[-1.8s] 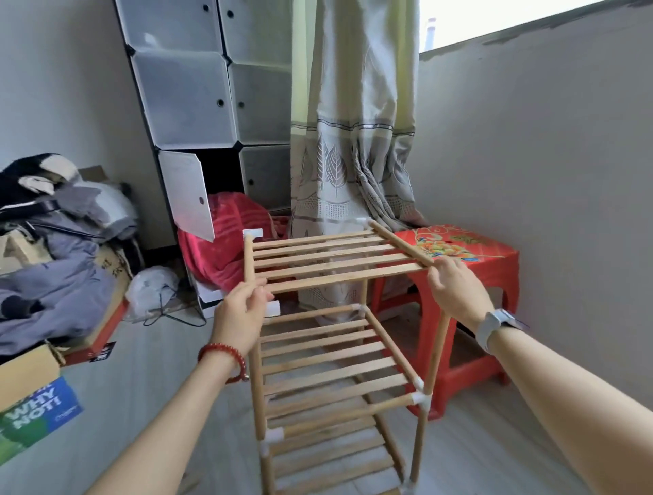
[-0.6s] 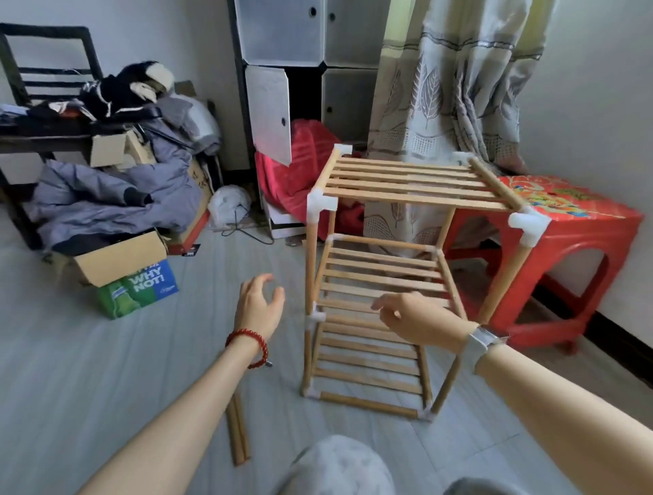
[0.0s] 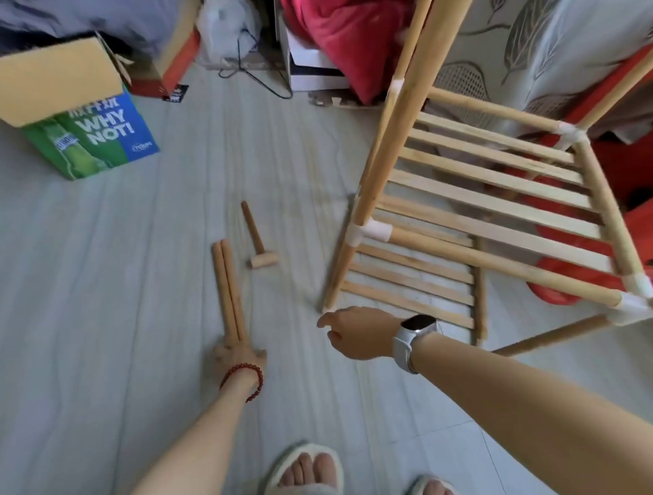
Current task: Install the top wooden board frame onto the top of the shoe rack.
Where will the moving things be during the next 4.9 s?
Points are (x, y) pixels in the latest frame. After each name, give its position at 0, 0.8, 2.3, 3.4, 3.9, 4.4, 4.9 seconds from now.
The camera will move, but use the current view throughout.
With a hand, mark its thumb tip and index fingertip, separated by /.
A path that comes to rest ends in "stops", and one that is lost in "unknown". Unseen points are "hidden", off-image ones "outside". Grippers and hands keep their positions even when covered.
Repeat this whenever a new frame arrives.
wooden slatted shoe rack: (480, 204) (480, 204) (480, 204) (483, 198) (486, 198) (481, 196) (472, 191)
round wooden rod: (225, 301) (111, 10) hidden hidden hidden outside outside
round wooden rod: (236, 299) (194, 39) outside outside stops
left hand: (261, 352)/(234, 344) (247, 249)/(208, 224) unknown
right hand: (332, 325)/(318, 317) (274, 239)/(273, 217) outside outside outside outside unknown

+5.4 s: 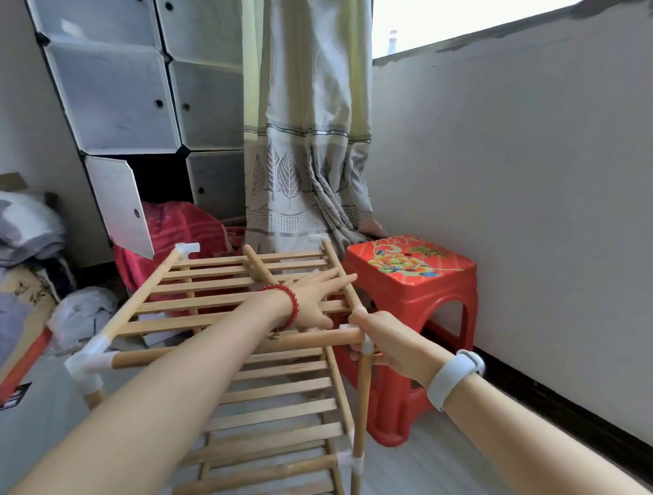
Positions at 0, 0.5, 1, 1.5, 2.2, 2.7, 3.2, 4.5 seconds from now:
wooden slatted shoe rack: (260, 378) (264, 376) (262, 386) (255, 392) (252, 401) (238, 416) (197, 446) (126, 476)
round wooden rod: (240, 347) (240, 347) (246, 346) (240, 347) (228, 353) (203, 363) (118, 385) outside
left hand: (326, 316)/(338, 290) (326, 305)/(355, 281) (360, 329)/(354, 317) (351, 332)/(354, 336) (339, 334)/(344, 336) (324, 342)/(319, 370) (218, 387)/(207, 424) (86, 482)/(58, 443)
right hand: (348, 317)/(336, 336) (350, 318)/(345, 342) (362, 309)/(351, 333) (368, 315)/(356, 336) (368, 320)/(356, 348) (350, 331)/(332, 355) (298, 372)/(268, 345) (171, 426)/(164, 405)

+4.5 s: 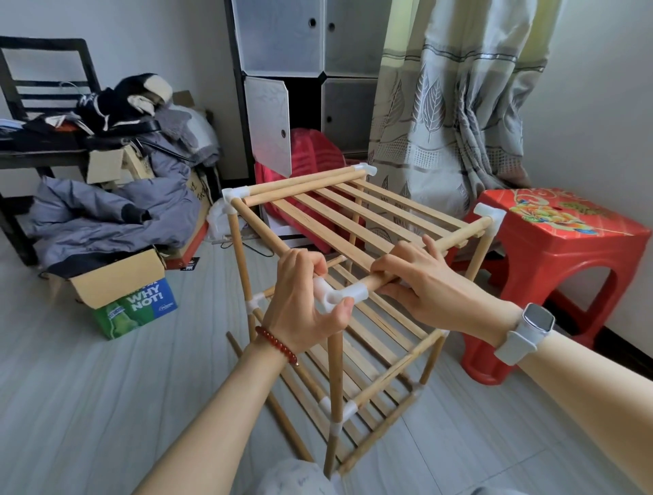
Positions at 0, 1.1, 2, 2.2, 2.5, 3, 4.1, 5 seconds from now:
wooden slatted shoe rack: (347, 306) (364, 308) (370, 305) (364, 303) (358, 302) (426, 321) (424, 302) (433, 329)
round wooden rod: (273, 241) (283, 244) (295, 243) (284, 241) (306, 244) (444, 254) (498, 259) (580, 260)
round wooden rod: (304, 188) (304, 188) (304, 188) (304, 188) (304, 188) (304, 188) (408, 227) (455, 224)
left hand: (350, 293)/(328, 267) (379, 286)/(365, 287) (371, 247)/(376, 270) (300, 222)/(316, 225) (323, 237)/(321, 245) (438, 254)/(429, 230) (404, 294)/(383, 250) (450, 290)/(397, 272)
right hand: (379, 283)/(371, 269) (384, 282)/(387, 270) (406, 272)/(378, 256) (343, 260)/(339, 236) (373, 291)/(377, 294) (575, 268)/(555, 232) (426, 227)/(415, 218) (511, 216)/(493, 231)

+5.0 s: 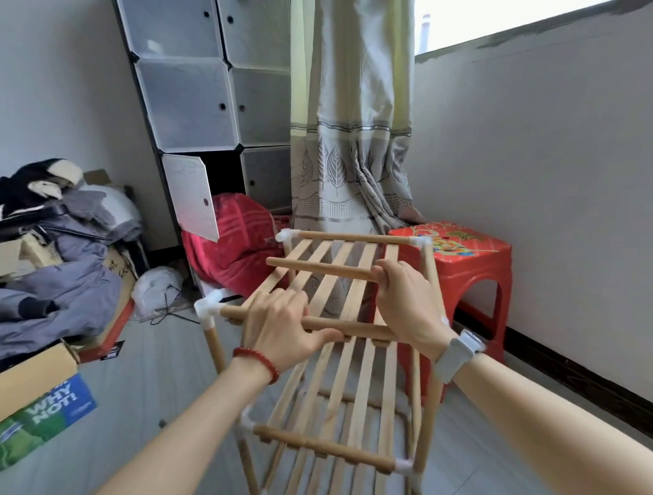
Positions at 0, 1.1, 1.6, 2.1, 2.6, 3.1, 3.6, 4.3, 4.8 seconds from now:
wooden slatted shoe rack: (337, 367) (341, 364) (290, 362) (316, 363) (340, 360) (338, 360) stops
round wooden rod: (434, 286) (410, 251) (336, 237) (328, 229) stops
round wooden rod: (347, 272) (111, 320) (153, 354) (254, 346) (264, 346) (379, 300) (368, 317) (370, 312) (356, 311)
left hand: (345, 330)/(301, 323) (154, 293)/(142, 301) (196, 325)/(187, 333) (287, 330)/(296, 308) (307, 343)/(305, 340) (246, 306)/(243, 290) (230, 309)/(243, 298) (228, 312)/(242, 298) (226, 314)/(235, 296)
right hand: (379, 261)/(373, 274) (225, 313)/(248, 336) (290, 319)/(304, 348) (358, 322)/(354, 313) (365, 305)/(344, 295) (408, 302)/(399, 291) (378, 315)/(374, 309) (386, 308)/(382, 300) (367, 309)/(362, 303)

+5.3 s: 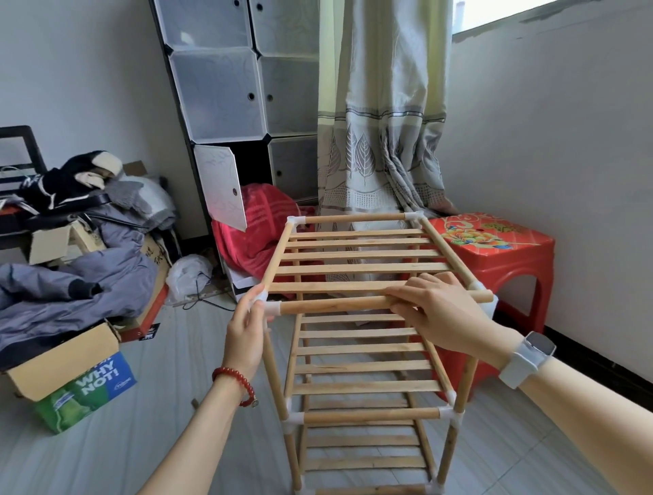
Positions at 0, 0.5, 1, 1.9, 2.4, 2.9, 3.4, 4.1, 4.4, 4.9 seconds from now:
wooden slatted shoe rack: (367, 352) (368, 344) (380, 332) (377, 336) (378, 336) (377, 334) (376, 338) (373, 339) (370, 337) (370, 334)
left hand: (256, 297)/(264, 281) (408, 267)/(411, 252) (446, 289)/(472, 258) (437, 284)/(468, 253) (437, 284)/(468, 254) (435, 283)/(471, 253) (435, 285)/(471, 254) (443, 289)/(461, 253) (452, 282)/(473, 268) (452, 281)/(468, 268)
right hand: (391, 301)/(381, 295) (464, 280)/(455, 310) (475, 282)/(457, 302) (472, 289)/(468, 298) (471, 288)/(466, 299) (474, 286)/(469, 303) (474, 291)/(470, 305) (479, 282)/(483, 301) (483, 292)/(482, 299) (479, 285)/(475, 295)

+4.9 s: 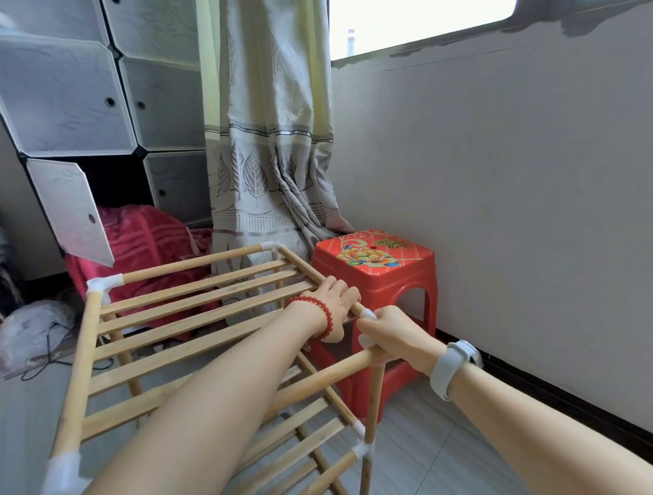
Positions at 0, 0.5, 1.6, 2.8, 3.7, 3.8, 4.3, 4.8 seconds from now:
wooden slatted shoe rack: (245, 403) (248, 425) (221, 418) (231, 441) (231, 443) (230, 442) (228, 445) (205, 459)
round wooden rod: (265, 406) (271, 402) (212, 429) (238, 413) (232, 413) (229, 414) (225, 420) (166, 438)
left hand: (337, 319)/(352, 300) (378, 356)/(354, 337) (300, 306)/(324, 275) (354, 376)/(352, 367) (346, 373)/(343, 364) (343, 370)/(342, 364) (350, 377)/(342, 372) (304, 370)/(272, 419)
right hand: (361, 323)/(358, 333) (375, 323)/(357, 327) (342, 343)/(346, 361) (361, 317)/(355, 340) (367, 319)/(358, 343) (365, 320)/(358, 346) (374, 312)/(351, 345) (336, 317)/(309, 353)

